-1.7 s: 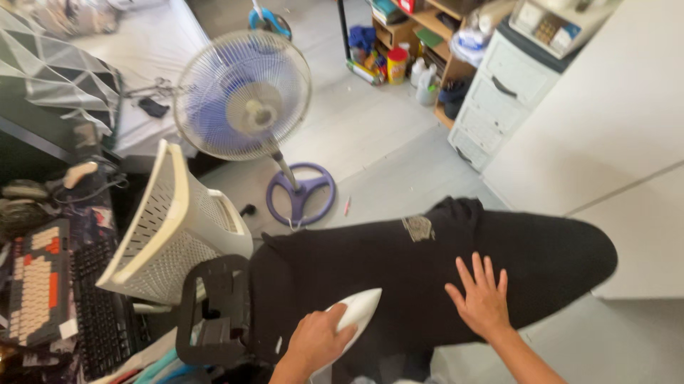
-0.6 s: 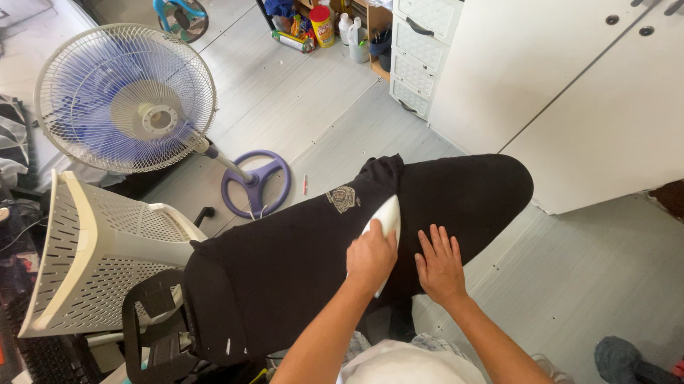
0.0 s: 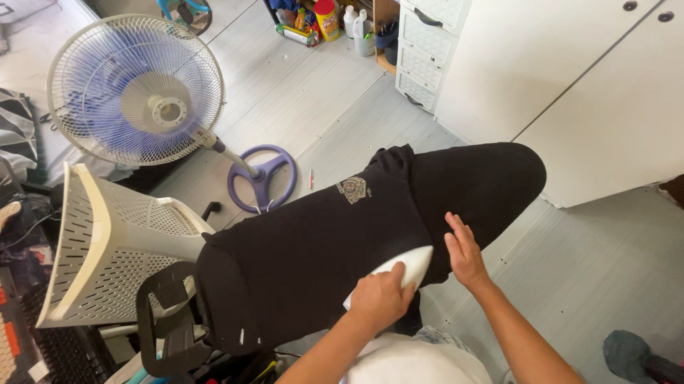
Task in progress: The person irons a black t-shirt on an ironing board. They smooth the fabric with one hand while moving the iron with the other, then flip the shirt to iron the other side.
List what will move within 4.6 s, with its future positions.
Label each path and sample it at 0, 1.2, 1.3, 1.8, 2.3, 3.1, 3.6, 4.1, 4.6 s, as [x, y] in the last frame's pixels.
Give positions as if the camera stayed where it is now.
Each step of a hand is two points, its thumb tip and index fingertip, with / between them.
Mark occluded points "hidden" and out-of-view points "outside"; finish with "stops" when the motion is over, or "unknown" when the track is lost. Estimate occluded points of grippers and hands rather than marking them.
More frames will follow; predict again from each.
white clothes iron: [389, 281] [260, 298] [254, 275] [273, 260] [304, 234] [321, 227] [253, 280] [269, 304] [262, 267]
left hand: [412, 285]/[397, 279] [261, 280]/[251, 291] [255, 257]/[246, 267] [273, 238]/[262, 245] [308, 212]/[297, 218] [329, 205]/[318, 211] [251, 260]/[240, 267] [269, 289]/[257, 296] [263, 246]/[252, 249]
right hand: [449, 233]/[448, 214] [348, 255]/[355, 225] [349, 254]/[355, 223] [348, 252]/[355, 220] [349, 255]/[356, 225] [360, 249]/[370, 223] stops

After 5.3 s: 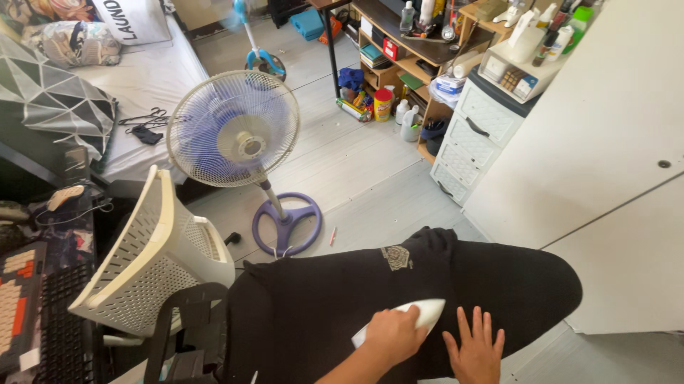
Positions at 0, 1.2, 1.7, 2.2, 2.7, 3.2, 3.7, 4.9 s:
white clothes iron: [400, 325] [378, 367] [294, 347] [296, 286] [333, 301] [339, 329] [270, 335] [180, 341]
left hand: [425, 328]/[411, 323] [400, 377]/[390, 360] [300, 328]/[287, 337] [301, 263]/[288, 270] [343, 277]/[331, 284] [351, 313]/[338, 315] [274, 319]/[259, 321] [289, 318]/[278, 322]
right hand: [445, 332]/[462, 308] [426, 320]/[442, 292] [388, 326]/[397, 296] [391, 326]/[399, 294] [389, 327]/[397, 295] [389, 326]/[397, 294] [375, 318]/[383, 290] [450, 286]/[465, 281]

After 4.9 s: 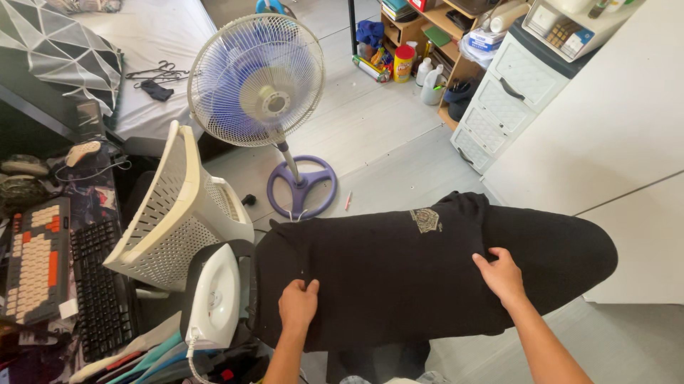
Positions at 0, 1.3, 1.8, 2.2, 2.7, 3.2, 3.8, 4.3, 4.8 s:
black t-shirt with chest emblem: [385, 277] [391, 283] [392, 288] [390, 293] [389, 276] [384, 269] [381, 277] [386, 276] [389, 272]
left hand: [315, 281]/[303, 284] [288, 321]/[291, 324] [310, 355]/[304, 357] [301, 368]/[287, 362] [289, 230]/[269, 230] [263, 237]/[243, 238] [418, 247]/[414, 230] [430, 253]/[419, 230] [429, 253]/[419, 231]
right hand: [477, 257]/[492, 252] [500, 295]/[490, 296] [503, 322]/[493, 323] [495, 330]/[509, 326] [468, 214]/[493, 205] [500, 212]/[511, 221] [498, 218]/[503, 220] [515, 211]/[514, 212] [496, 230]/[498, 233]

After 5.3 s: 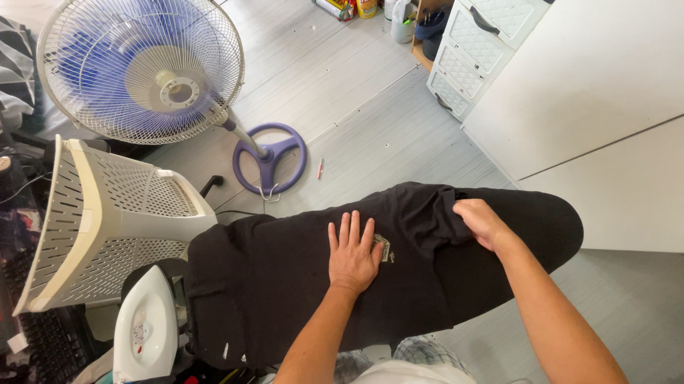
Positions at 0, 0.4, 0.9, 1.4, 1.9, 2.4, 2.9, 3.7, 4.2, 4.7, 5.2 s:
left hand: [382, 244]/[370, 218] [382, 244]/[370, 218] [383, 244]/[371, 218] [384, 244]/[372, 217] [223, 247]/[201, 238] [234, 281]/[228, 288] [251, 292]/[242, 300] [246, 297]/[236, 304] [248, 292]/[243, 298] [257, 315]/[246, 318] [256, 338]/[247, 339]
right hand: [452, 208]/[447, 214] [444, 221]/[445, 190] [466, 211]/[468, 195] [452, 223]/[473, 220] [438, 240]/[477, 219] [448, 238]/[481, 227] [449, 198]/[500, 186] [444, 172]/[457, 170] [460, 212]/[482, 211] [449, 269]/[453, 275] [453, 291]/[469, 278]

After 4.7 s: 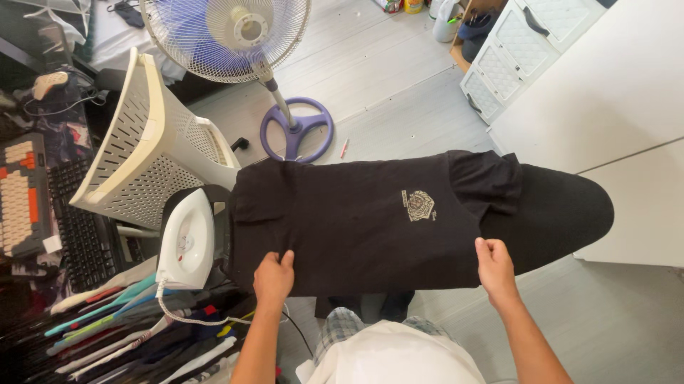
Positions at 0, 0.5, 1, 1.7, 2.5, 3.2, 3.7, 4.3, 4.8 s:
white clothes iron: [187, 242] [187, 242] [187, 242] [198, 239] [317, 230] [340, 260] [349, 203] [385, 192] [342, 223]
left hand: [289, 252]/[276, 255] [286, 271]/[276, 272] [267, 270]/[256, 259] [198, 223]/[183, 225] [323, 222]/[311, 224] [349, 257]/[336, 256] [359, 192]/[344, 192] [401, 189]/[387, 180] [348, 222]/[338, 208]
right hand: [478, 240]/[478, 248] [477, 261]/[494, 253] [492, 270]/[499, 249] [377, 257]/[384, 232] [400, 251]/[409, 227] [416, 238]/[429, 211] [428, 230]/[442, 203] [468, 216]/[470, 197] [471, 215]/[472, 196]

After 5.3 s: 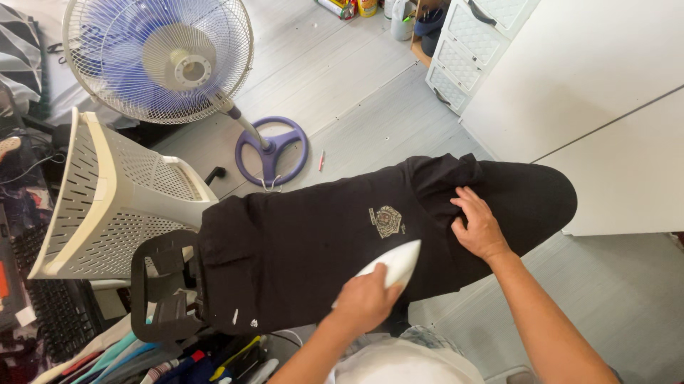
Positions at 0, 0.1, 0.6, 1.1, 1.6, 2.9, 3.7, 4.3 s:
white clothes iron: [379, 278] [400, 264] [423, 273] [345, 304] [283, 295] [315, 216] [323, 245] [304, 244]
left hand: [399, 285]/[384, 273] [423, 268]/[405, 263] [447, 274]/[428, 268] [359, 312]/[343, 290] [285, 284]/[268, 279] [320, 198]/[308, 201] [334, 238]/[322, 223] [310, 237]/[296, 227]
right hand: [458, 218]/[455, 200] [460, 214]/[460, 199] [465, 206]/[465, 198] [462, 205]/[469, 185] [372, 264]/[382, 233] [369, 258]/[381, 228] [423, 200]/[430, 178] [429, 199]/[432, 179]

